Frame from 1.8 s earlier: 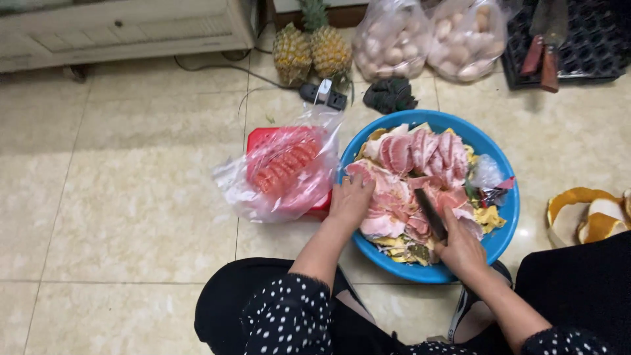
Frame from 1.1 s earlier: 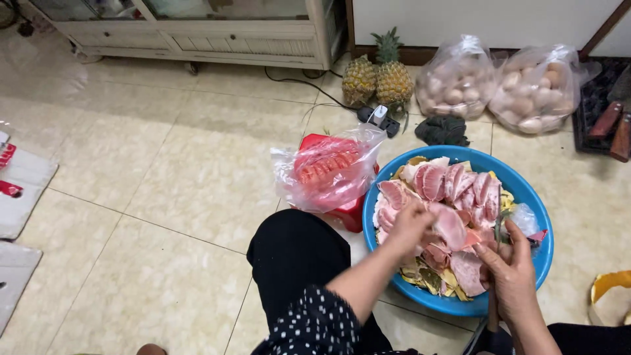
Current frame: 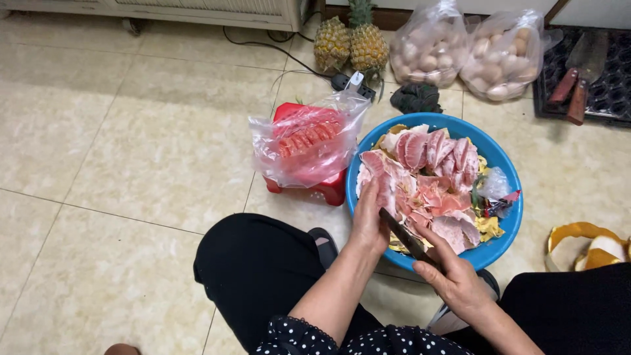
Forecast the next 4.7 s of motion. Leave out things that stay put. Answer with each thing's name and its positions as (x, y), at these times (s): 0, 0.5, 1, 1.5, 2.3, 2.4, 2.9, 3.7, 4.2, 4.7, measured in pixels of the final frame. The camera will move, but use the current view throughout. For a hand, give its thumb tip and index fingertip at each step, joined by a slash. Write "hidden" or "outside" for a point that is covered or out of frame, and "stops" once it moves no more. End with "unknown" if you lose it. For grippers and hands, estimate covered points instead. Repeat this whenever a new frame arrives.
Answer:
knife with wooden handle: (424, 256) (428, 257) (424, 243) (437, 236) (446, 269) (446, 267) (447, 264) (433, 239) (450, 228) (483, 226)
pink pomelo segment: (385, 197) (383, 193) (406, 200) (408, 215) (400, 201) (400, 201) (400, 202) (409, 215) stops
left hand: (374, 181)/(383, 178) (369, 175)/(381, 174) (392, 189)/(401, 188) (403, 198)/(413, 193) (391, 185)/(402, 181) (392, 185)/(403, 183) (391, 186)/(400, 185) (400, 190)/(407, 191) (416, 197)/(414, 201) (408, 197)/(416, 199)
right hand: (416, 267)/(418, 227) (416, 266)/(420, 227) (413, 256)/(416, 216) (436, 247)/(424, 219) (430, 278)/(440, 229) (429, 276)/(438, 227) (431, 272)/(437, 226) (420, 252)/(423, 212) (452, 234)/(437, 205) (478, 232)/(467, 198)

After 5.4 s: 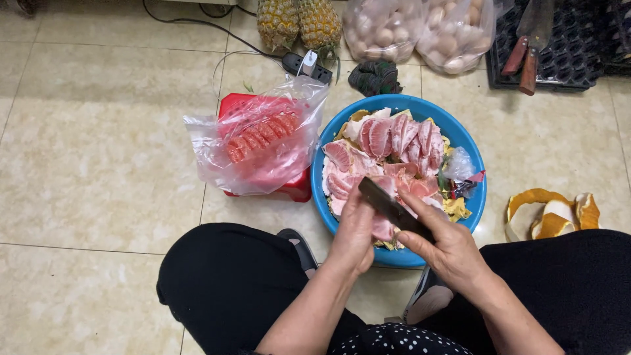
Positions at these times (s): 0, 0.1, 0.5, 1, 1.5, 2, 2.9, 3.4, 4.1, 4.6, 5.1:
knife with wooden handle: (412, 225) (409, 218) (423, 228) (421, 228) (431, 237) (447, 222) (448, 225) (426, 219) (424, 233) (416, 212) (428, 253)
pink pomelo segment: (383, 214) (386, 219) (380, 213) (385, 217) (390, 217) (394, 222) (400, 219) (389, 211) (368, 198) (347, 192) (364, 192)
left hand: (376, 189)/(387, 183) (381, 190)/(381, 191) (376, 190)/(384, 181) (377, 195)/(384, 182) (385, 193)/(391, 176) (395, 203)/(409, 189) (404, 204)/(406, 197) (379, 191)/(382, 184) (358, 178)/(357, 173) (317, 173)/(333, 164) (349, 174)/(348, 162)
right hand: (400, 240)/(402, 194) (395, 233)/(393, 188) (423, 249)/(415, 193) (408, 245)/(406, 203) (427, 234)/(407, 198) (452, 206)/(418, 182) (451, 216)/(431, 183) (430, 203)/(417, 176) (414, 202)/(408, 182) (401, 217)/(409, 203) (399, 202)/(402, 200)

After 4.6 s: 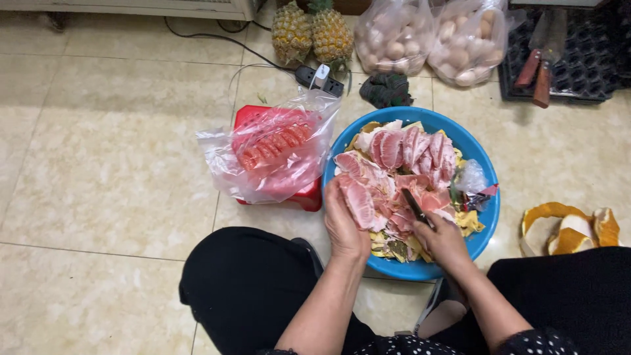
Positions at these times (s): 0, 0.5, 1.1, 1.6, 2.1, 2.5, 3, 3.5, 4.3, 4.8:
knife with wooden handle: (426, 224) (451, 254) stops
pink pomelo segment: (358, 202) (375, 202) (376, 200) (371, 201) (370, 203) (371, 203) (370, 201) (375, 204) stops
left hand: (329, 183)/(344, 175) (360, 185)/(359, 173) (391, 196)/(370, 176) (390, 197)/(364, 180) (384, 198)/(359, 186) (387, 197)/(361, 182) (388, 196)/(362, 181) (387, 195)/(362, 180) (391, 199)/(365, 180) (373, 194)/(358, 176)
right hand: (411, 228)/(420, 214) (409, 213)/(412, 211) (397, 215)/(392, 210) (387, 227)/(387, 219) (388, 225)/(389, 222) (391, 228)/(392, 221) (391, 229)/(392, 224) (396, 224)/(395, 222) stops

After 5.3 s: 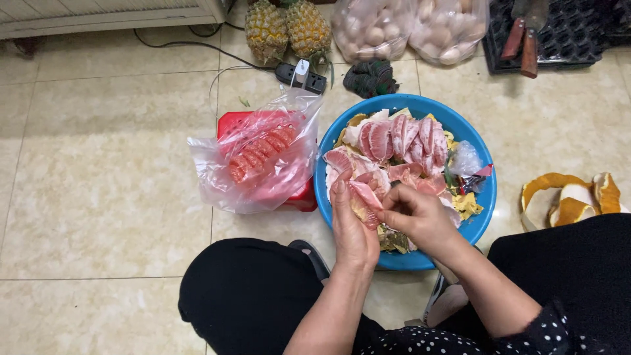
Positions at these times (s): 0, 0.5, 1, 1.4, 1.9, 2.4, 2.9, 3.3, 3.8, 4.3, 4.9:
pink pomelo segment: (365, 204) (375, 206) (385, 212) (387, 212) (378, 210) (385, 217) (381, 208) (401, 201) (400, 198) (412, 198) (436, 201)
left hand: (338, 184)/(344, 171) (351, 181)/(366, 177) (381, 186)/(388, 185) (377, 186)/(382, 178) (356, 181)/(367, 176) (379, 186)/(385, 185) (368, 182)/(368, 173) (392, 187)/(373, 173) (383, 186)/(387, 172) (397, 185)/(399, 170) (419, 187)/(425, 171)
right hand: (378, 218)/(382, 210) (394, 197)/(398, 194) (392, 201)/(384, 182) (407, 188)/(400, 165) (405, 188)/(407, 193) (428, 166)/(430, 163) (409, 197)/(413, 169) (416, 187)/(419, 156) (419, 186)/(419, 170) (427, 187)/(426, 171) (452, 188)/(452, 173)

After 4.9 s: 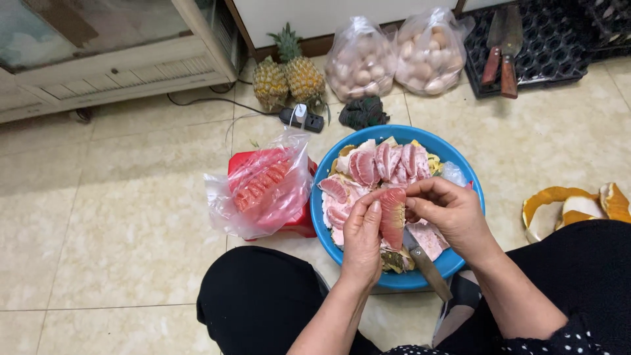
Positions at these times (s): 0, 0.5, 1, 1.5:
pink pomelo segment: (392, 216) (413, 196) (397, 185) (386, 165)
left hand: (375, 204)/(381, 190) (410, 180)/(405, 161) (388, 169)/(401, 154) (376, 148)/(379, 141)
right hand: (405, 203)/(404, 190) (429, 176)/(424, 166) (421, 169)/(415, 168) (401, 163)/(397, 156)

